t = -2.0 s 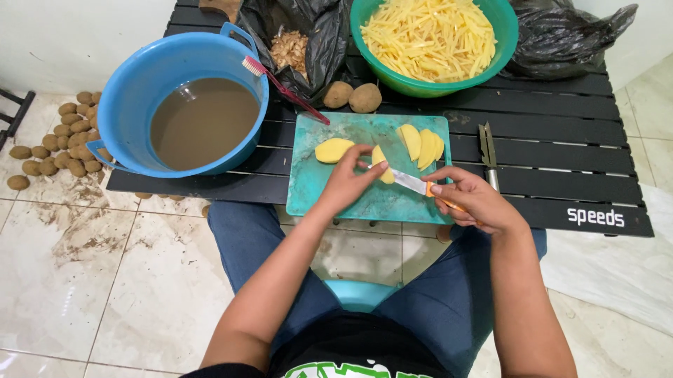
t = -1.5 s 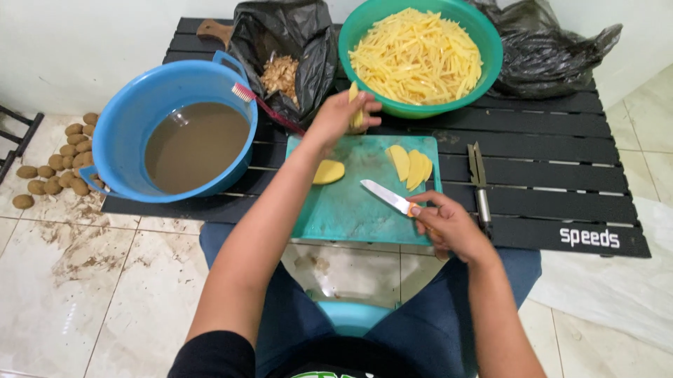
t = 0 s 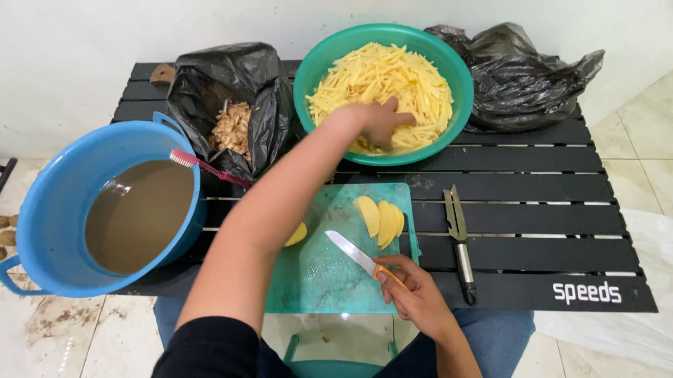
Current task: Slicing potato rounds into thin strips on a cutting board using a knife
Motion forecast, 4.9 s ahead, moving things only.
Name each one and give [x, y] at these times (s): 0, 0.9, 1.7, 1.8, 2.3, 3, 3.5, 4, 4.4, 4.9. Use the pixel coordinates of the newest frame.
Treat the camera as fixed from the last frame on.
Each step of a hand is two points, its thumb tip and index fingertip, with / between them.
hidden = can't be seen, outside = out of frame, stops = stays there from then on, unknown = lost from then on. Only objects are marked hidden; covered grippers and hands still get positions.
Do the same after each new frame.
orange-handled knife: [368, 264] [368, 263] [367, 264] [368, 265] [367, 263] [368, 262] [367, 263] [410, 247] [417, 265] [394, 274]
potato slice cut into strips: [369, 214] [369, 214] [369, 214] [369, 214] [369, 214] [369, 214] [369, 214] [369, 214] [370, 221] [335, 254]
handful of potato strips: [397, 130] [411, 45] [362, 76] hidden hidden hidden hidden hidden hidden hidden
left hand: [380, 144]/[417, 122] [393, 69]/[414, 33] [364, 96]/[355, 84] [365, 79]/[358, 68] [347, 116]/[355, 116] [348, 99]/[354, 113] [376, 112]/[370, 101] [384, 157]/[377, 156] [362, 206]/[374, 206] [326, 244]/[331, 245]
right hand: [380, 275]/[370, 265] [380, 275]/[370, 264] [380, 274]/[370, 266] [381, 276]/[369, 266] [380, 275]/[370, 264] [380, 274]/[370, 262] [380, 275]/[370, 263] [420, 269]/[420, 255] [425, 284]/[425, 269] [401, 290]/[402, 272]

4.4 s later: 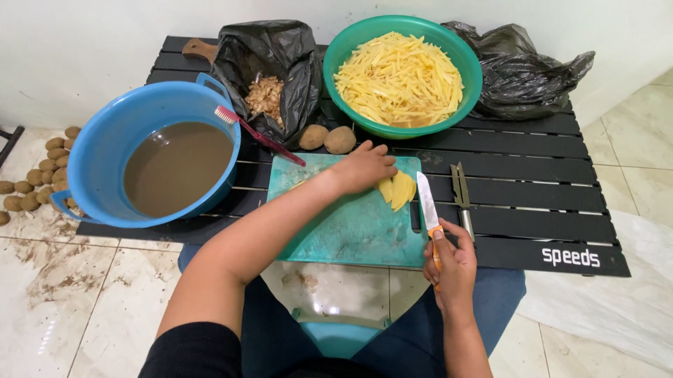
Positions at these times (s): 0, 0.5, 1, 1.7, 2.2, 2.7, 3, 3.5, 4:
orange-handled knife: [431, 218] [410, 227] [373, 210] [360, 201] [369, 223] [384, 235] [363, 200] [367, 222] [385, 255]
potato slice cut into strips: [386, 188] [356, 212] stops
left hand: [379, 175]/[389, 175] [347, 203]/[352, 205] [357, 229]/[353, 213] [360, 228]/[350, 206] [359, 227]/[349, 206] stops
right hand: [438, 234]/[438, 223] [416, 241]/[417, 226] [375, 222]/[372, 209] [368, 208]/[364, 199] [379, 237]/[377, 220] [394, 244]/[389, 229] [369, 208]/[366, 200] [376, 230]/[371, 220] [395, 270]/[387, 253]

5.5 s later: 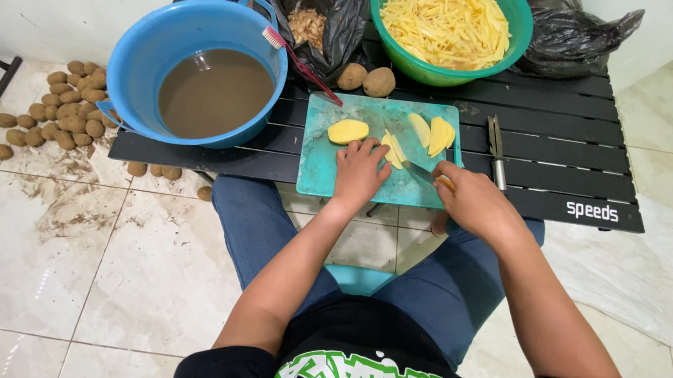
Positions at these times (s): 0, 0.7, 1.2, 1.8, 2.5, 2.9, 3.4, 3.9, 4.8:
orange-handled knife: [430, 176] [403, 143] [397, 142] [420, 183] [399, 142] [407, 162] [420, 169] [398, 148] [410, 163]
right hand: [441, 187]/[432, 172] [408, 152]/[403, 144] [407, 150]/[400, 146] [429, 197]/[424, 186] [408, 151]/[402, 144] [417, 175]/[409, 166] [433, 181]/[429, 172] [409, 160]/[401, 158] [422, 178]/[413, 170]

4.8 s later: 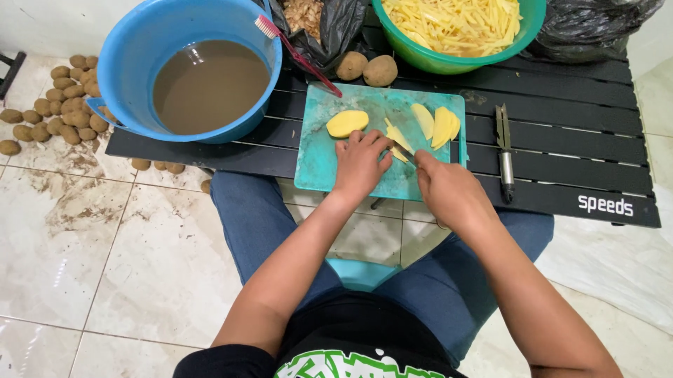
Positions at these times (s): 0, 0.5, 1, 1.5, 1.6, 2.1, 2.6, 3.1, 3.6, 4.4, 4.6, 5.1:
orange-handled knife: [411, 158] [434, 177] [407, 149] [412, 151] [410, 153] [412, 150] [408, 150] [410, 153] [414, 154] [410, 167] [403, 166] [419, 188]
left hand: [390, 157]/[390, 151] [387, 157]/[387, 151] [387, 153]/[387, 152] [387, 154]/[385, 155] [388, 153]/[385, 153] [388, 153]/[388, 148] [389, 151]/[388, 148] [390, 150]/[388, 149] [390, 149]/[388, 150] [382, 157]/[400, 142] [380, 158]/[399, 144] [379, 163]/[389, 157]
right hand: [423, 173]/[415, 164] [445, 193]/[438, 177] [415, 162]/[410, 153] [421, 166]/[415, 156] [420, 167]/[413, 159] [422, 164]/[416, 156] [416, 163]/[410, 158] [420, 167]/[416, 161] [423, 168]/[418, 160] [413, 182]/[411, 170] [407, 191]/[404, 174] [419, 202]/[421, 189]

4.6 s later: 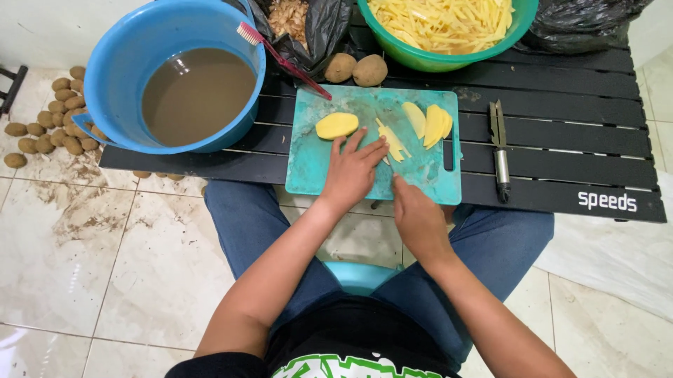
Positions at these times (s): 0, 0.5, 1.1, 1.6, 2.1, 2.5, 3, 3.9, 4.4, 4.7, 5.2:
orange-handled knife: [393, 170] [409, 192] [426, 169] [465, 174] [468, 184] [415, 197] [427, 160] [418, 188] [449, 209] [458, 203] [436, 192]
thin potato slice: [414, 119] [414, 119] [414, 119] [414, 119] [414, 127] [412, 111] [400, 130] [376, 168] stops
left hand: [369, 162]/[388, 148] [369, 167]/[379, 161] [385, 176]/[388, 167] [388, 139]/[386, 140] [410, 130]/[411, 114] [413, 114]/[408, 101] [372, 146]/[373, 144] [368, 181]/[366, 180] [381, 181]/[382, 173] [392, 178]/[388, 173] [387, 135]/[387, 134]
right hand: [398, 195]/[395, 177] [409, 207]/[411, 193] [430, 183]/[429, 165] [470, 189]/[472, 171] [475, 198]/[475, 183] [424, 213]/[416, 196] [434, 174]/[431, 156] [428, 195]/[424, 185] [462, 220]/[457, 207] [468, 215]/[465, 203] [445, 203]/[443, 189]

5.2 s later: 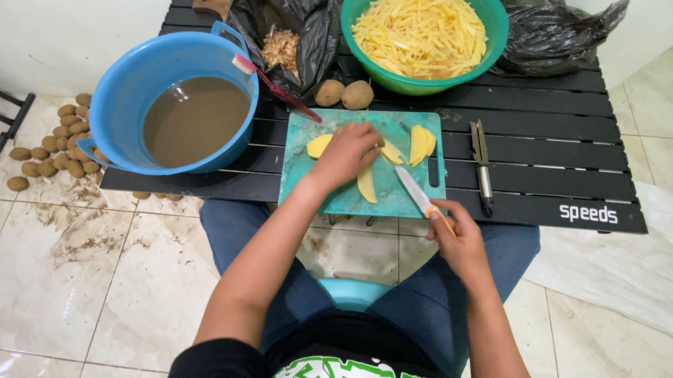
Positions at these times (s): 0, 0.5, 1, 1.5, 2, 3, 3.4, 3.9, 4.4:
orange-handled knife: [425, 204] [396, 178] [380, 164] [405, 204] [398, 179] [402, 211] [385, 173] [383, 167] [380, 170]
thin potato slice: [366, 185] [371, 176] stops
left hand: [377, 151]/[376, 150] [370, 191]/[366, 177] [371, 186]/[364, 172] [372, 188]/[365, 173] [369, 184]/[365, 172] [369, 184]/[364, 171] [366, 182]/[361, 171] [366, 182]/[363, 167] [366, 181]/[365, 168]
right hand: [434, 214]/[431, 201] [402, 188]/[398, 170] [389, 176]/[383, 172] [417, 221]/[413, 210] [411, 191]/[405, 179] [415, 229]/[408, 213] [397, 186]/[394, 176] [396, 176]/[389, 165] [391, 183]/[386, 175]

